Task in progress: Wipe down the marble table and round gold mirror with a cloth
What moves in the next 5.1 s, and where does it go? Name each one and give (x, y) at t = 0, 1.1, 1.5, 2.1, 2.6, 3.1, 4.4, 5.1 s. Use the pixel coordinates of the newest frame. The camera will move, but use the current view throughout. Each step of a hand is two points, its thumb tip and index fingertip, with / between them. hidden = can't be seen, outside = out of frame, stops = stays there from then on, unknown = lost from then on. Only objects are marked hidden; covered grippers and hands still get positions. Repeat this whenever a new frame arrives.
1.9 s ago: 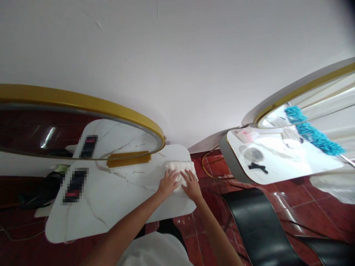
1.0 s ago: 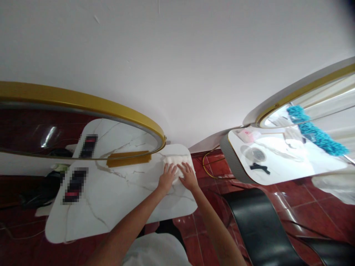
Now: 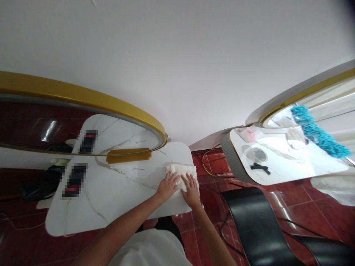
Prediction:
white cloth: (181, 175) (135, 205) (101, 212) (105, 182) (106, 194) (120, 210) (131, 183) (111, 211)
left hand: (175, 186)/(180, 176) (123, 219)/(131, 206) (87, 228)/(96, 214) (95, 194)/(102, 185) (95, 208)/(102, 196) (107, 225)/(116, 211) (121, 196)/(127, 186) (96, 228)/(105, 214)
right hand: (185, 190)/(183, 176) (140, 219)/(137, 202) (104, 228)/(104, 209) (107, 196)/(105, 181) (107, 211)/(107, 193) (120, 233)/(120, 209) (135, 198)/(132, 184) (113, 229)/(112, 210)

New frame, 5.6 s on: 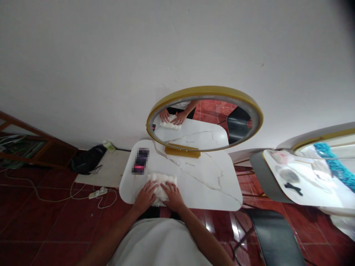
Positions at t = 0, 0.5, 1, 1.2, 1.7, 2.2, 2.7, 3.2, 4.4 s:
white cloth: (161, 186) (159, 164) (159, 153) (159, 153) (163, 159) (173, 184) (155, 188) (164, 189) (191, 178)
left hand: (153, 195)/(158, 186) (154, 169)/(158, 160) (157, 155)/(159, 148) (156, 154)/(159, 147) (159, 163)/(162, 156) (167, 193)/(170, 182) (148, 198)/(152, 187) (157, 198)/(161, 187) (185, 187)/(189, 178)
right hand: (165, 202)/(162, 185) (159, 183)/(163, 165) (158, 171)/(163, 154) (159, 169)/(163, 154) (166, 175)/(167, 162) (174, 197)/(176, 185) (153, 202)/(155, 185) (165, 205)/(165, 187) (193, 192)/(193, 178)

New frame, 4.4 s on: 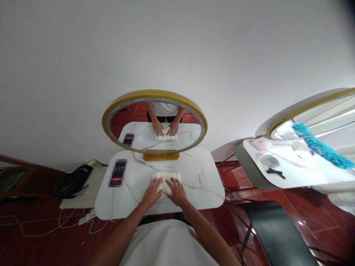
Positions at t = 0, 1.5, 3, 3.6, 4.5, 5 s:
white cloth: (166, 181) (150, 169) (176, 166) (192, 190) (194, 180) (194, 159)
left hand: (160, 191)/(163, 181) (141, 179)/(147, 171) (172, 175)/(176, 167) (188, 201)/(190, 189) (187, 190)/(192, 180) (190, 167)/(194, 160)
right hand: (169, 195)/(167, 181) (151, 183)/(151, 170) (180, 178)/(179, 166) (198, 205)/(194, 189) (197, 195)/(195, 181) (199, 171)/(197, 159)

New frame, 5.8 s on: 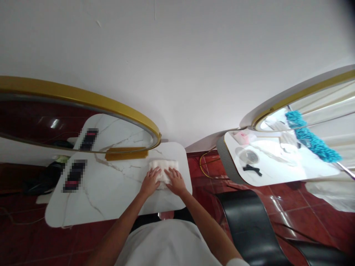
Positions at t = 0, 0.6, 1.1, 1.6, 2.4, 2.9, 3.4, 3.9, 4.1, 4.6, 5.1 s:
white cloth: (164, 170) (180, 190) (175, 156) (175, 155) (174, 161) (174, 154) (180, 188) (163, 191) (162, 186) (162, 152) (160, 169)
left hand: (158, 181)/(161, 170) (173, 202)/(177, 189) (172, 165)/(174, 156) (171, 166)/(173, 156) (171, 172)/(173, 162) (170, 164)/(172, 154) (175, 203)/(178, 189) (156, 206)/(159, 193) (154, 199)/(158, 187) (157, 160)/(160, 152) (154, 181)/(158, 170)
right hand: (168, 184)/(166, 170) (187, 208)/(182, 190) (179, 167)/(179, 160) (178, 168)/(178, 162) (180, 173)/(177, 163) (178, 165)/(178, 159) (189, 204)/(184, 189) (171, 208)/(165, 191) (169, 203)/(163, 186) (166, 163)/(164, 151) (167, 181)/(163, 169)

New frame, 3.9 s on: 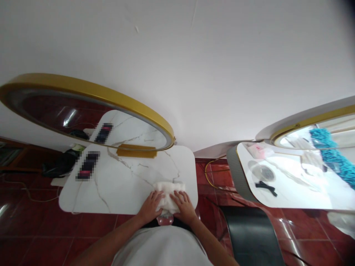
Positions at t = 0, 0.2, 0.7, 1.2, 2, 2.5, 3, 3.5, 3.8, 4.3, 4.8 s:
white cloth: (169, 195) (168, 189) (171, 155) (169, 172) (143, 203) (141, 188) (133, 144) outside (28, 96) (42, 96) (13, 94)
left hand: (161, 209)/(165, 196) (160, 202)/(164, 190) (166, 163)/(170, 155) (162, 183)/(166, 172) unknown
right hand: (176, 214)/(171, 195) (173, 208)/(170, 190) (174, 166)/(173, 155) (173, 185)/(171, 172) (141, 217)/(143, 194) unknown

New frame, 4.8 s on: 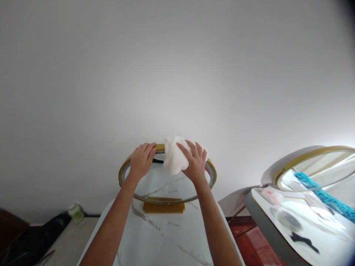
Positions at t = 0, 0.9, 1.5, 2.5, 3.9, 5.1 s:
white cloth: (179, 154) (177, 155) (202, 164) (203, 164) (164, 181) (131, 173)
left hand: (154, 151)/(156, 145) (155, 151)/(156, 145) (154, 150)/(155, 145) (155, 151)/(155, 145) (115, 171)/(120, 164) (113, 174)/(121, 169)
right hand: (180, 160)/(179, 145) (172, 162)/(171, 146) (201, 167)/(212, 156) (201, 168)/(212, 157) (165, 185)/(164, 173) (138, 177)/(130, 166)

